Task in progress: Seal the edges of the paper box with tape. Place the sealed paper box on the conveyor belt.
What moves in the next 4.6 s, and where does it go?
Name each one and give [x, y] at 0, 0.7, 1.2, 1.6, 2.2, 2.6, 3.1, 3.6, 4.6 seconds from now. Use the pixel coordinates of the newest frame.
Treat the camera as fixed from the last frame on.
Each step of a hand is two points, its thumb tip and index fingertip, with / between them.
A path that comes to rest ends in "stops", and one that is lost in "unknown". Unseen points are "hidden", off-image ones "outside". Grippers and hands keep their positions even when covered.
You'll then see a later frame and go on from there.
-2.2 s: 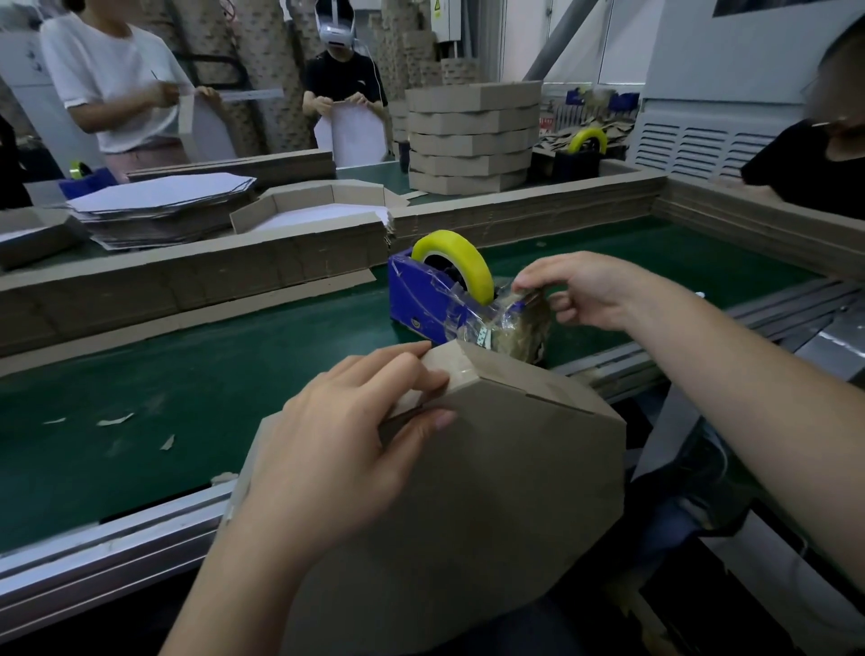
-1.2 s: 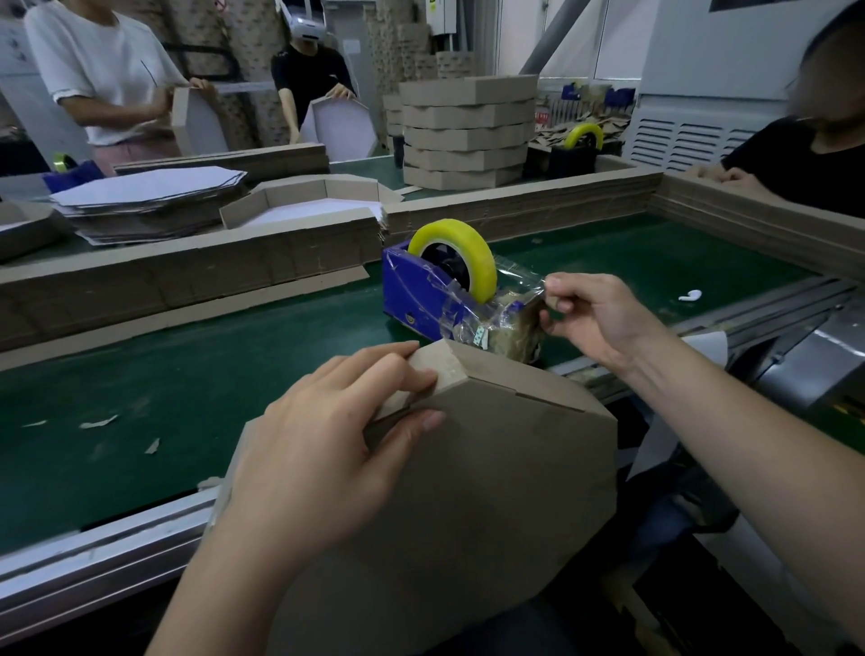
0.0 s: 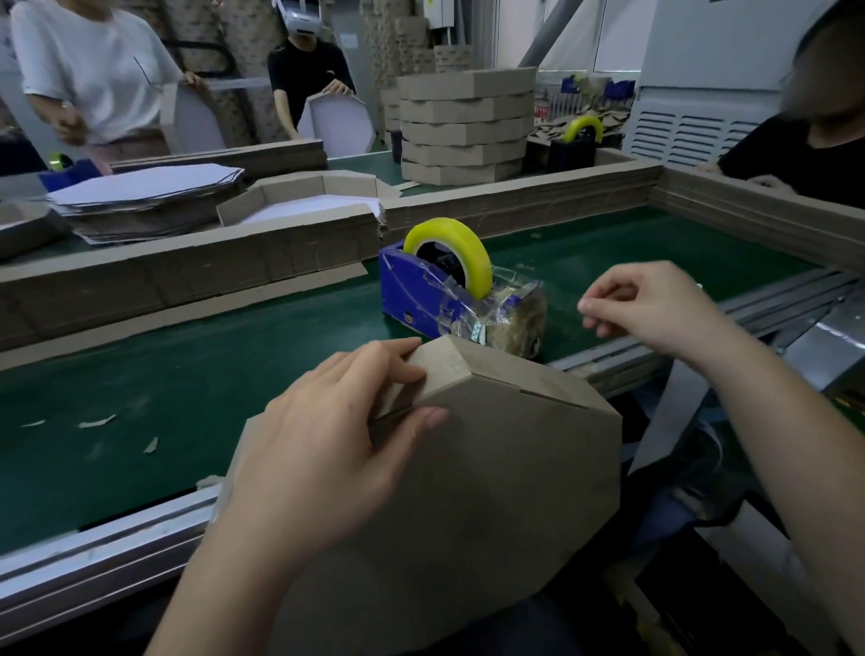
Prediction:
octagonal cardboard box: [432, 496] [419, 508] [423, 510] [426, 509] [429, 512] [421, 523] [378, 587] hidden [245, 135]
piece of clear tape: [565, 308] [448, 360] [454, 370] [457, 368] [456, 379] hidden hidden hidden hidden
left hand: [449, 414]/[421, 389] [456, 437]/[406, 402] [463, 441]/[423, 352] [448, 424]/[444, 362] [445, 427]/[433, 378] [434, 435]/[409, 404] [321, 476]/[307, 302] unknown
right hand: [581, 308]/[583, 312] [458, 354]/[467, 356] [472, 359]/[477, 360] [470, 355]/[484, 361] [461, 368]/[510, 369] [433, 400]/[397, 348] [349, 449]/[280, 278] unknown

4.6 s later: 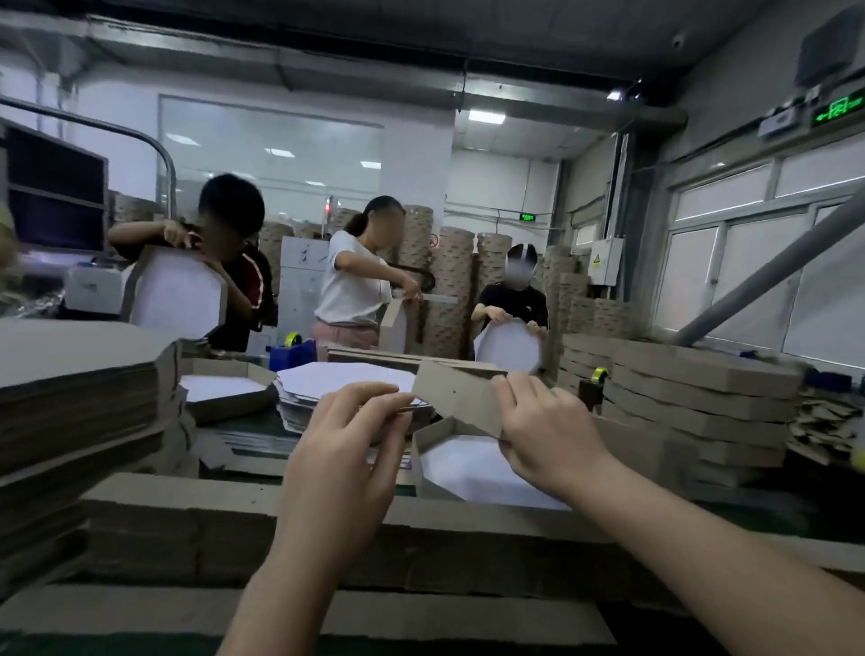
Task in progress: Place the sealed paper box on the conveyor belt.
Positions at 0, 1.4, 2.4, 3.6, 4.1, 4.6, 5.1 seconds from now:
octagonal cardboard box: [520, 422] [479, 446] [515, 449] [507, 448] [504, 449] [509, 451] [537, 462]
left hand: [406, 417]/[407, 394] [363, 436]/[374, 425] [360, 438]/[369, 425] [336, 440]/[348, 432] [335, 442]/[347, 434] [338, 439]/[350, 430] [332, 426]/[344, 417]
right hand: [523, 443]/[513, 397] [462, 497]/[452, 464] [453, 460]/[455, 439] [436, 457]/[446, 454] [446, 471]/[464, 466] [444, 471]/[461, 471] [381, 481]/[393, 459]

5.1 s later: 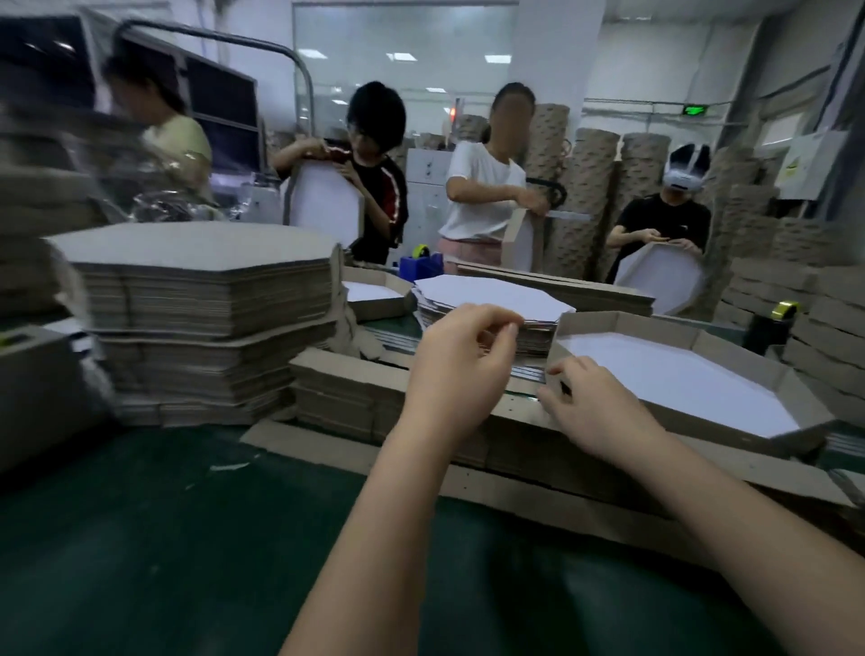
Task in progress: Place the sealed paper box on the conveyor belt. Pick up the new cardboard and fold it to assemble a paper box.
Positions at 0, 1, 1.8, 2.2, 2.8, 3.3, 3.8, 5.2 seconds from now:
octagonal cardboard sheet: [196, 245] [185, 232] outside outside hidden outside outside outside
left hand: [501, 317]/[511, 309] [207, 267]/[220, 262] [374, 601]/[364, 511] [367, 535]/[359, 536] outside [545, 428]/[532, 398] [527, 423]/[534, 416] unknown
right hand: [533, 381]/[542, 363] [473, 395]/[471, 403] outside unknown

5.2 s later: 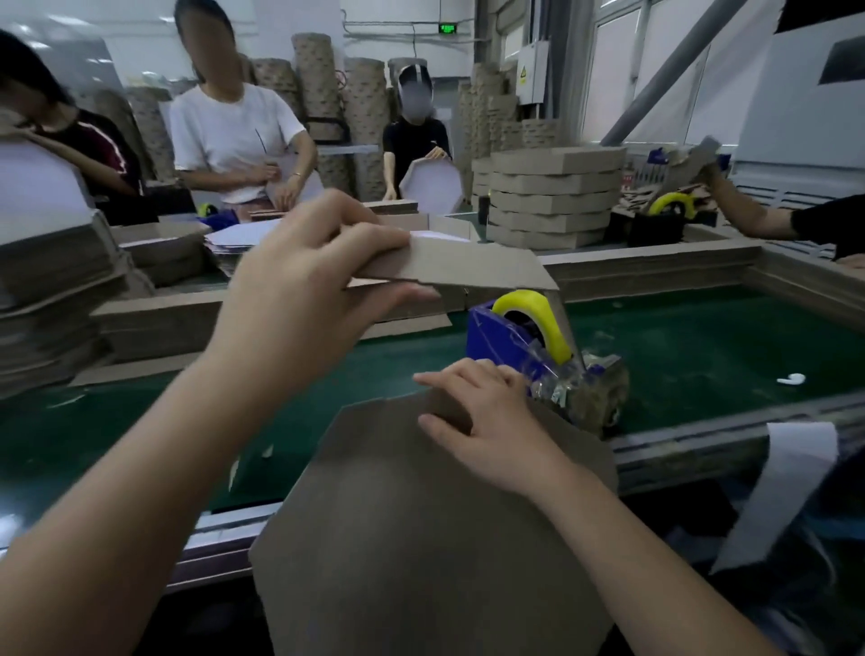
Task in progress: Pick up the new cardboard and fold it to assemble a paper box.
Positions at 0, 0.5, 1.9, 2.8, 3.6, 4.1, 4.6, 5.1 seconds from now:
octagonal cardboard sheet: [432, 548] [450, 532] [450, 532] [453, 571] [495, 556] [493, 573] [488, 576] [478, 583]
long creased cardboard strip: [520, 271] [536, 248] [614, 339] [586, 421] [503, 423] [494, 436] [492, 437] [534, 440]
left hand: [428, 281]/[396, 235] [406, 339]/[437, 243] [452, 381]/[471, 330] [511, 419]/[510, 382] [457, 474]/[387, 426] [467, 487]/[388, 415] [466, 490]/[405, 404] [530, 460]/[542, 427]
right hand: [419, 406]/[412, 371] [561, 231]/[547, 228] [683, 351]/[621, 396] [526, 431]/[519, 380] [534, 429]/[508, 367] [515, 465]/[491, 395] [527, 464]/[489, 396] [529, 472]/[503, 386]

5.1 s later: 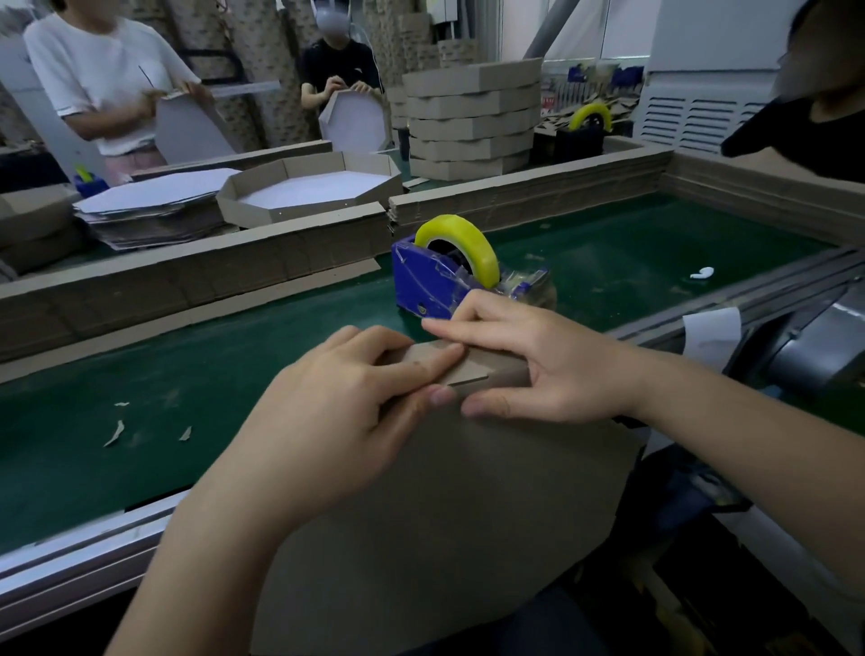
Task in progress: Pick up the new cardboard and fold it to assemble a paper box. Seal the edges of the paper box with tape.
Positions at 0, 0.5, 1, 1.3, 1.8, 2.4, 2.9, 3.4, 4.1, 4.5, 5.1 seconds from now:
octagonal cardboard sheet: [432, 514] [434, 497] [437, 504] [434, 501] [434, 496] [435, 491] [439, 495] [434, 504] [438, 505] [436, 506] [435, 523]
long creased cardboard strip: [453, 365] [476, 351] [481, 352] [479, 350] [481, 348] [480, 347] [485, 348] [483, 350] [491, 353] [482, 352] [492, 366]
piece of clear tape: hidden hidden [515, 258] [530, 251] [529, 255] [545, 298] [544, 254] [463, 366] [464, 385] [460, 392] hidden
left hand: [449, 387]/[466, 351] [442, 376]/[459, 345] [443, 377]/[459, 347] [442, 375]/[457, 343] [441, 374]/[458, 344] [442, 370]/[457, 340] [453, 374]/[445, 369] [432, 385]/[438, 371] [456, 363]/[476, 354] [474, 376]/[447, 373] [513, 398]/[490, 336]
right hand: [458, 400]/[424, 317] [522, 246]/[520, 274] [523, 252]/[531, 260] [549, 258]/[563, 267] [556, 265]/[582, 275] [566, 302]/[584, 318] [559, 274]/[564, 281] [467, 367]/[462, 405] [462, 405]/[460, 424] [454, 438]/[455, 488] [519, 325]/[489, 316]

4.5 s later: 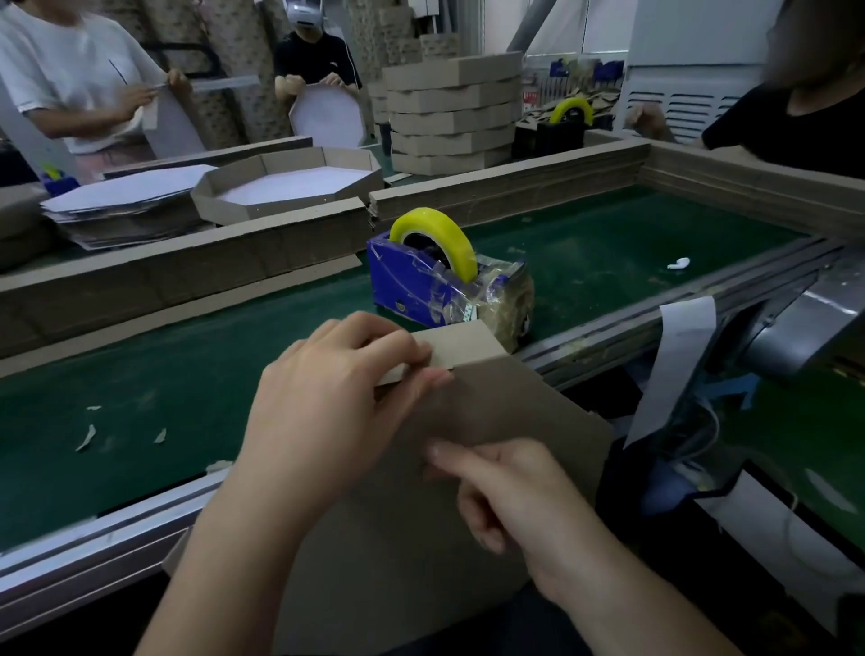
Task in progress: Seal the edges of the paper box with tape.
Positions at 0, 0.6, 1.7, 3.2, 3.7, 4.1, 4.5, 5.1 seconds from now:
octagonal cardboard sheet: [412, 500] [410, 517] [399, 520] [403, 499] [398, 490] [390, 474] [393, 476] [393, 492]
long creased cardboard strip: [457, 345] [465, 358] [433, 387] [448, 355] [436, 355] [430, 348] [432, 348] [445, 351]
piece of clear tape: hidden hidden hidden [490, 272] [491, 253] [511, 268] [537, 296] [422, 366]
left hand: [447, 369]/[422, 367] [485, 390]/[464, 328] [401, 418]/[428, 383] [403, 378]/[431, 354] [389, 377]/[417, 353] [385, 368]/[414, 348] [386, 370]/[412, 350] [397, 378]/[408, 369]
right hand: [430, 431]/[433, 482] [491, 317]/[463, 309] [441, 380]/[424, 358] [497, 266]/[494, 280] [504, 257]/[512, 261] [540, 278]/[566, 283] [549, 298]/[563, 312] [422, 379]/[419, 398]

